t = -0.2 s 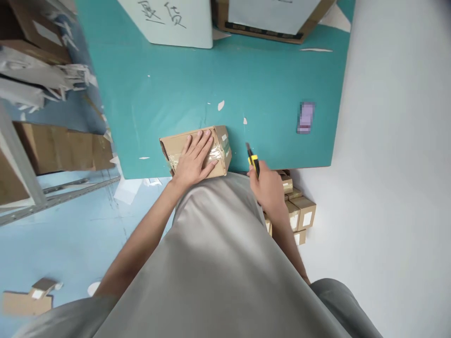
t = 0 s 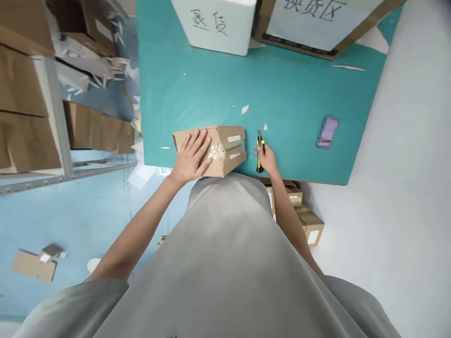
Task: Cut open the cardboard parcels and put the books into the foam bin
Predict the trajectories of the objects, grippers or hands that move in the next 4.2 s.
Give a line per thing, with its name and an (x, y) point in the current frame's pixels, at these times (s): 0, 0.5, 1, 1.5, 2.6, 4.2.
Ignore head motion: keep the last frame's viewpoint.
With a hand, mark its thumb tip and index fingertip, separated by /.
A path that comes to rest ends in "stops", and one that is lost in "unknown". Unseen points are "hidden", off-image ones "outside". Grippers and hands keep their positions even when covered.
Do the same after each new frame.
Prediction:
taped brown cardboard box: (211, 150) (209, 147) (232, 150) (230, 149) (235, 149) (239, 145)
yellow and black utility knife: (260, 151) (257, 157) (272, 153) (221, 152) (288, 148) hidden
left hand: (213, 161)/(213, 137) (188, 155)/(193, 136) (212, 156)/(210, 142) (212, 156)/(213, 144) (213, 154)/(211, 144) (226, 135)/(225, 122)
right hand: (258, 148)/(255, 148) (257, 149)/(256, 150) (268, 156)/(272, 149) (222, 155)/(222, 147) (285, 149)/(281, 149) unknown

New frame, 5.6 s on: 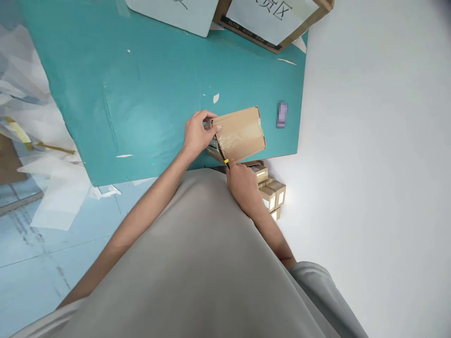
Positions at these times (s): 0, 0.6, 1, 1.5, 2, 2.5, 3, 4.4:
taped brown cardboard box: (236, 136) (242, 133) (245, 130) (244, 130) (242, 128) (244, 132) (239, 132) (235, 122)
yellow and black utility knife: (227, 162) (267, 144) (261, 141) (258, 136) (266, 156) (260, 138) (260, 143) (260, 143)
left hand: (220, 128)/(218, 120) (230, 119)/(217, 109) (265, 139)/(266, 121) (262, 142)/(264, 120) (263, 140)/(263, 117) (228, 138)/(215, 118) (216, 147)/(213, 131) (211, 152)/(176, 124)
right hand: (231, 169)/(229, 163) (271, 143)/(267, 141) (269, 142)/(266, 133) (269, 143)/(267, 129) (274, 159)/(273, 150) (263, 136)/(264, 134) (256, 129)/(257, 109) (263, 124)/(260, 121)

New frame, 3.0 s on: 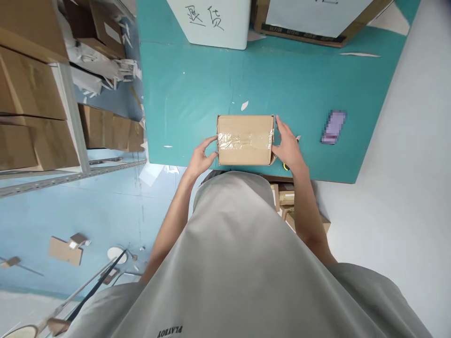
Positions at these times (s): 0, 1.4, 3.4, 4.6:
taped brown cardboard box: (245, 141) (249, 131) (178, 142) (212, 113)
left hand: (216, 152)/(219, 137) (209, 156)/(186, 128) unknown
right hand: (267, 140)/(273, 118) (277, 135)/(279, 131) (128, 128)/(144, 92) (269, 143)/(263, 130)

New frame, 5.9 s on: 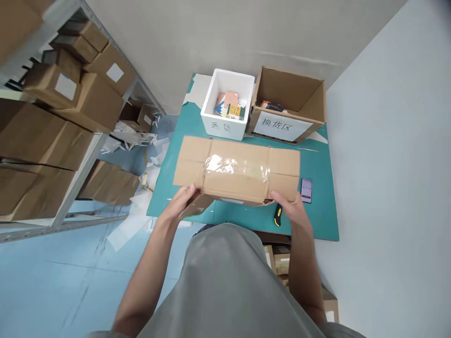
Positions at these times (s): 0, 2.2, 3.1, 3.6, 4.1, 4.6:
taped brown cardboard box: (236, 173) (217, 181) (214, 164) (231, 167) (256, 204) (266, 297)
right hand: (273, 193)/(275, 178) (249, 214)/(244, 190) (254, 197)/(267, 174) (259, 188)/(261, 176) (272, 236)/(280, 226) outside

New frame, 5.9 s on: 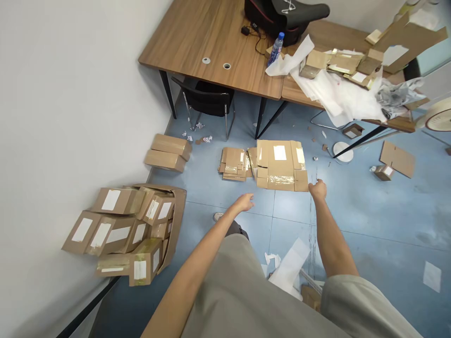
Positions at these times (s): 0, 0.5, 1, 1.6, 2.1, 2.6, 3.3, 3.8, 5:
taped brown cardboard box: (281, 166) (253, 171) hidden hidden hidden hidden hidden hidden hidden
left hand: (258, 199)/(256, 197) (196, 245)/(191, 232) outside outside outside outside outside outside outside
right hand: (310, 185)/(316, 180) (224, 219)/(221, 216) (142, 329)/(143, 323) outside outside unknown

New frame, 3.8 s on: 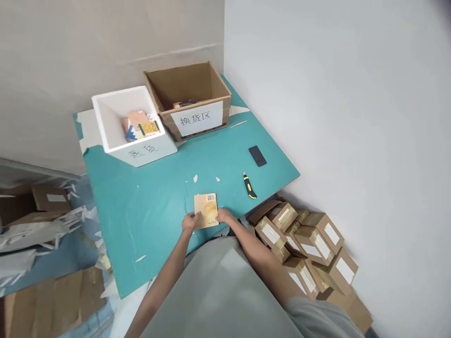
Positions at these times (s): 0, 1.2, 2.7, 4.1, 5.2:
small orange book: (206, 210) (213, 195) (185, 203) (178, 212) (165, 229)
left hand: (200, 211)/(198, 216) (209, 201)/(209, 204) (176, 225)/(179, 220) (160, 223)/(160, 215) (144, 230)/(145, 224)
right hand: (215, 219)/(215, 216) (239, 171)/(237, 171) (184, 216)/(188, 208) (171, 216)/(173, 215) (160, 234)/(166, 224)

